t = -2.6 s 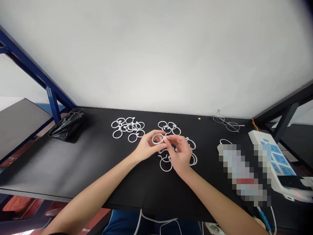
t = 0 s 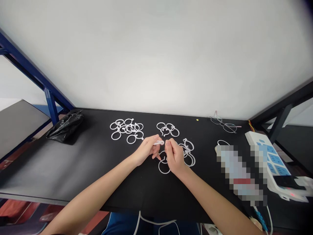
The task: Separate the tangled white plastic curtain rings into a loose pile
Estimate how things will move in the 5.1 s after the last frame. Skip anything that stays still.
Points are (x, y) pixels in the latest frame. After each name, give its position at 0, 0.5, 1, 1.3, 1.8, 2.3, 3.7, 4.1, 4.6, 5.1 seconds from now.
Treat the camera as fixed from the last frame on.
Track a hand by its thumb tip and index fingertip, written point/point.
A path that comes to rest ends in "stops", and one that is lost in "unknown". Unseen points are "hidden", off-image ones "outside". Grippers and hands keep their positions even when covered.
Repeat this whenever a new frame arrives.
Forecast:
white plastic curtain ring: (158, 143) (137, 129) (138, 128) (138, 128) (138, 128) hidden hidden hidden hidden hidden
white plastic curtain ring: (164, 157) (164, 157) (164, 157) (164, 157) (163, 152) (162, 147) (158, 139) (158, 139) (158, 140) (159, 142)
left hand: (159, 135)/(162, 145) (135, 129)/(141, 127) (130, 126)/(138, 128) (130, 126)/(137, 129) (132, 125)/(141, 128) (135, 125)/(145, 128) (160, 139)/(159, 137) (161, 141)/(159, 138) (162, 143)/(161, 137) (165, 144)/(167, 140)
right hand: (167, 142)/(169, 153) (169, 141)/(171, 152) (169, 142)/(170, 152) (168, 142)/(170, 152) (154, 152)/(159, 156) (157, 151)/(156, 153) (161, 141)/(163, 139) (159, 143)/(160, 137) (161, 140)/(160, 138) (165, 138)/(164, 138)

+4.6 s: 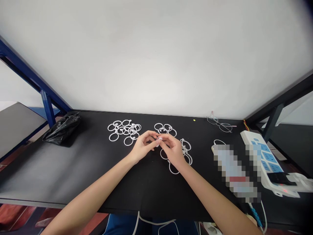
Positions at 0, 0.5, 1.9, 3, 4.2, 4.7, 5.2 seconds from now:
white plastic curtain ring: (156, 140) (157, 142) (156, 142) (156, 143) (136, 129) stops
white plastic curtain ring: (165, 153) (165, 153) (165, 153) (165, 153) (165, 153) (161, 149) (159, 139)
left hand: (160, 142)/(159, 136) (163, 144)/(164, 140) (159, 138)/(159, 147) (159, 140)/(159, 149) (139, 129)/(142, 130) (147, 132)/(148, 135) (158, 134)/(158, 137)
right hand: (158, 140)/(157, 138) (163, 138)/(161, 138) (163, 140)/(163, 148) (164, 141)/(164, 150) (167, 139)/(164, 143) (155, 151)/(153, 150) (163, 140)/(161, 140)

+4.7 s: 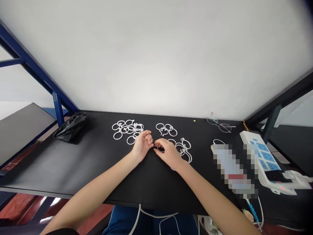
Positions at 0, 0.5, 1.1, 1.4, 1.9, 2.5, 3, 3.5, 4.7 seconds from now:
white plastic curtain ring: (162, 148) (160, 137) (157, 138) (156, 140) (152, 141) (149, 139) (150, 142) (147, 144) (145, 141)
left hand: (149, 131)/(150, 133) (159, 133)/(159, 136) (158, 134)/(160, 133) (157, 136)/(159, 135) (154, 137)/(154, 137) (151, 134)/(151, 134) (156, 146)/(157, 142) (153, 147)/(152, 145) (149, 138)/(150, 145)
right hand: (157, 149)/(154, 148) (164, 138)/(162, 138) (159, 140)/(156, 141) (158, 131)/(154, 130) (155, 140)/(157, 132) (154, 140)/(154, 142) (159, 141)/(158, 146) (157, 143)/(157, 150) (154, 142)/(155, 150)

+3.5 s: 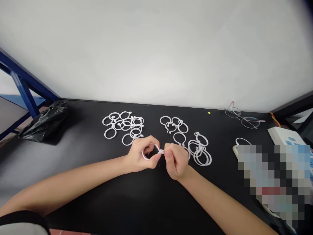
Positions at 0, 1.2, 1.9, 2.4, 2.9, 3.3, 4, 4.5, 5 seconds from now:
white plastic curtain ring: (151, 152) (148, 149) (148, 149) (149, 146) (150, 144) (126, 138) (116, 143) (107, 146) (107, 146)
white plastic curtain ring: (165, 121) (165, 121) (165, 121) (165, 121) (165, 121) (165, 121) (156, 132) (157, 133) (153, 139)
left hand: (160, 154)/(158, 150) (154, 143)/(155, 151) (154, 143)/(154, 151) (153, 143)/(157, 147) (154, 138)/(156, 140) (136, 135)/(132, 133) (135, 138)/(135, 131) (158, 141)/(159, 135) (159, 145)/(159, 136)
right hand: (167, 150)/(166, 160) (161, 148)/(162, 159) (161, 148)/(164, 159) (163, 147)/(157, 151) (155, 142)/(158, 129) (159, 141)/(156, 131) (164, 140)/(157, 138) (169, 141)/(164, 143) (164, 148)/(163, 149)

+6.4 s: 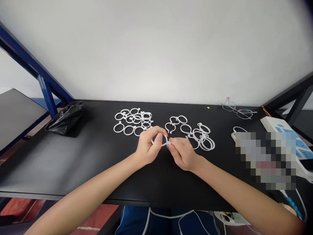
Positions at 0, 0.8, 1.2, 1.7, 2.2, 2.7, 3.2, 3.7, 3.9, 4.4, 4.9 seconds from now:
white plastic curtain ring: (159, 140) (161, 139) (162, 139) (161, 139) (156, 132) (137, 121) hidden hidden hidden hidden hidden
white plastic curtain ring: (175, 120) (175, 120) (175, 120) (175, 120) (175, 120) (175, 120) (175, 120) (172, 125) (170, 125) (169, 125) (167, 131)
left hand: (161, 134)/(167, 138) (164, 135)/(167, 138) (164, 134)/(167, 138) (164, 134)/(166, 140) (154, 118)/(163, 136) (145, 118)/(151, 119) (139, 116)/(145, 119) (154, 120)/(153, 126) (162, 127)/(162, 122) (166, 128)/(167, 122) (166, 127)/(166, 126)
right hand: (170, 145)/(170, 154) (173, 144)/(171, 153) (173, 143)/(172, 153) (172, 143)/(172, 153) (172, 144)/(167, 148) (166, 137)/(164, 139) (168, 137)/(163, 138) (170, 133)/(166, 134) (173, 133)/(170, 132) (174, 133)/(173, 133) (175, 133)/(176, 133)

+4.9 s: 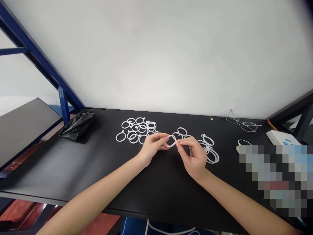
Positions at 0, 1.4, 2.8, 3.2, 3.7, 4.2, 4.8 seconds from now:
white plastic curtain ring: (170, 141) (166, 144) (162, 147) (163, 147) (162, 148) stops
left hand: (169, 138)/(170, 137) (175, 149)/(174, 142) (160, 134)/(166, 148) (165, 139)/(167, 148) (163, 138)/(166, 148) (161, 135)/(165, 150) (160, 135)/(165, 149)
right hand: (178, 145)/(179, 145) (182, 141)/(177, 141) (168, 152)/(168, 155) (169, 152)/(169, 157) (169, 153)/(176, 162) stops

